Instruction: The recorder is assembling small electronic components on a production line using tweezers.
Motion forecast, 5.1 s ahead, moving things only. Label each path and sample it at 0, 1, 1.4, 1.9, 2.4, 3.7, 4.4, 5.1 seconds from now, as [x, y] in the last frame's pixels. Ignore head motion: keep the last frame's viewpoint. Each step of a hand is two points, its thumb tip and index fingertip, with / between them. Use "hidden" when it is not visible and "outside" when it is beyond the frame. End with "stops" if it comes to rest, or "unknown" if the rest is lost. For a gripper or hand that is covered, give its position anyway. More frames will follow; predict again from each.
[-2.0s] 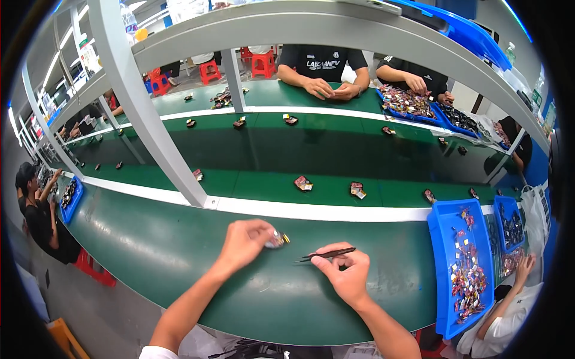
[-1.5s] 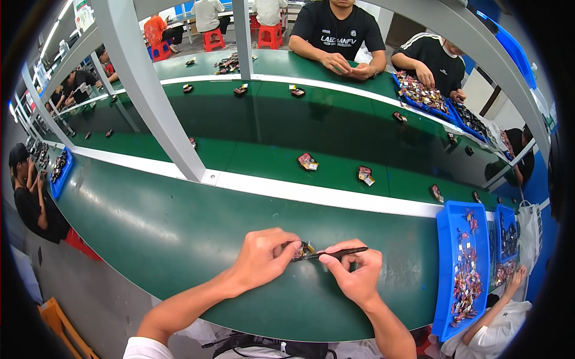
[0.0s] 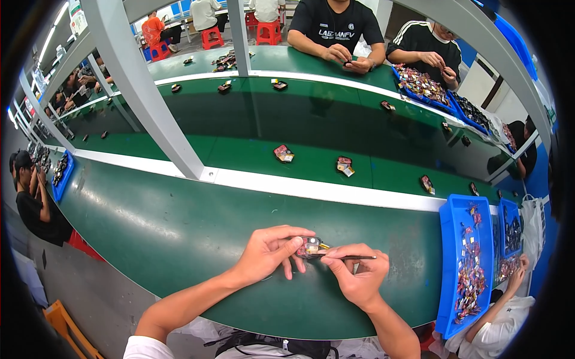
black tweezers: [341, 257] [340, 256] [339, 256] [337, 260] [334, 267] [328, 251] [329, 252] [345, 242]
small black electronic module with battery: [311, 247] [306, 243] [305, 245] [305, 245] [307, 249] [252, 133] [245, 135] [233, 137]
small black electronic module with battery: [345, 166] [345, 166] [345, 166] [345, 166] [345, 166] [345, 166] [278, 159] [300, 225]
left hand: [300, 240]/[313, 233] [302, 244]/[313, 233] [299, 244]/[311, 234] [299, 243]/[311, 233] [302, 245]/[309, 236] [253, 134]/[247, 127] [268, 150]/[267, 148] [286, 213]/[288, 209]
right hand: [325, 256]/[332, 253] [323, 256]/[330, 254] [322, 258]/[329, 253] [319, 260]/[326, 257] [316, 264]/[314, 266] [318, 248]/[324, 247] [319, 251]/[325, 249] [330, 245]/[335, 240]

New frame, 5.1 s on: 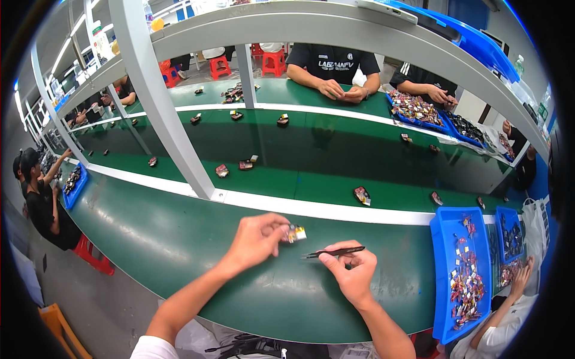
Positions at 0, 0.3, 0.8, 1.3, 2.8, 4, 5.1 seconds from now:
black tweezers: [336, 252] [336, 255] [334, 259] [333, 257] [331, 253] [330, 265] [325, 270]
small black electronic module with battery: [294, 233] [306, 249] [299, 246] [296, 246] [294, 247] [296, 251] [293, 253]
left hand: [285, 229]/[287, 225] [296, 250]/[300, 245] [296, 251]/[299, 246] [294, 250]/[296, 244] [294, 253]/[297, 245] [293, 253]/[305, 248] [292, 253]/[303, 250]
right hand: [323, 255]/[328, 251] [324, 256]/[329, 252] [320, 260]/[326, 255] [321, 258]/[327, 253] [319, 259]/[322, 253] [314, 264]/[320, 262] [310, 269]/[314, 267]

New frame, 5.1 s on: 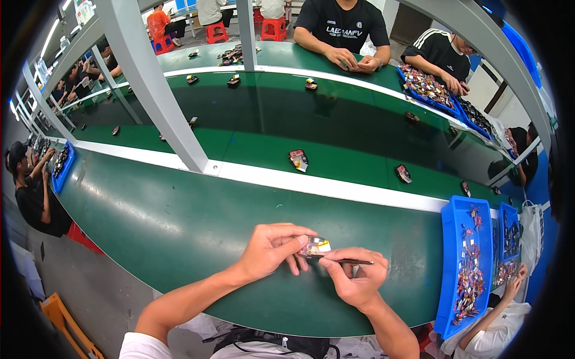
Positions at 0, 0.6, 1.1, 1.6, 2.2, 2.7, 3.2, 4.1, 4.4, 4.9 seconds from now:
black tweezers: [341, 260] [340, 260] [340, 268] [334, 268] [346, 235] [342, 238] [350, 236] [353, 241] stops
small black electronic module with battery: [314, 247] [314, 246] [315, 247] [326, 254] [361, 170] [281, 150] stops
small black electronic module with battery: [298, 161] [298, 161] [298, 161] [298, 161] [298, 161] [259, 160] [315, 235] [333, 238] stops
left hand: [305, 239]/[316, 234] [303, 237]/[315, 232] [310, 247]/[315, 233] [305, 242]/[308, 235] [338, 150]/[325, 144] [258, 147]/[256, 143] [294, 205]/[297, 198] [313, 229]/[320, 218] [315, 231]/[323, 221] [316, 233]/[324, 222]
right hand: [324, 258]/[331, 256] [323, 258]/[331, 255] [322, 260]/[324, 263] [316, 258]/[317, 263] [336, 235]/[343, 231] [330, 238]/[337, 234] [338, 238]/[344, 233] [338, 243]/[343, 236] [337, 243]/[343, 237] [343, 238]/[347, 234]

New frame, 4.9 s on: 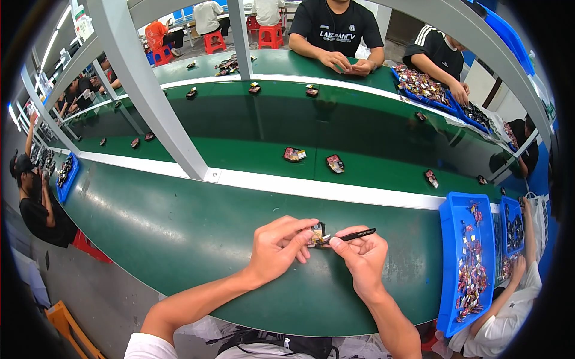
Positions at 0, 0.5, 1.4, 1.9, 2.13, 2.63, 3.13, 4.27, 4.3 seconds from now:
black tweezers: [347, 237] [349, 237] [348, 247] [346, 249] [344, 254] [344, 260] [341, 257] [340, 240] [340, 239]
small black electronic module with battery: [316, 234] [316, 235] [318, 239] [317, 238] [317, 238] [320, 239] [320, 235] [314, 157] [314, 157]
small black electronic module with battery: [335, 163] [335, 163] [335, 163] [335, 163] [335, 163] [335, 163] [335, 163] [278, 166] [279, 169]
left hand: [309, 234]/[316, 222] [309, 233]/[317, 222] [310, 236]/[318, 226] [308, 232]/[315, 224] [308, 233]/[315, 224] [311, 235]/[317, 225] [312, 226]/[316, 220] [270, 155]/[269, 154] [272, 157]/[270, 158]
right hand: [335, 238]/[339, 233] [335, 239]/[340, 234] [331, 249]/[338, 246] [329, 249]/[335, 244] [327, 251]/[334, 247] [327, 253]/[330, 254] [325, 248]/[327, 252] [328, 241]/[333, 238] [329, 240]/[335, 237]

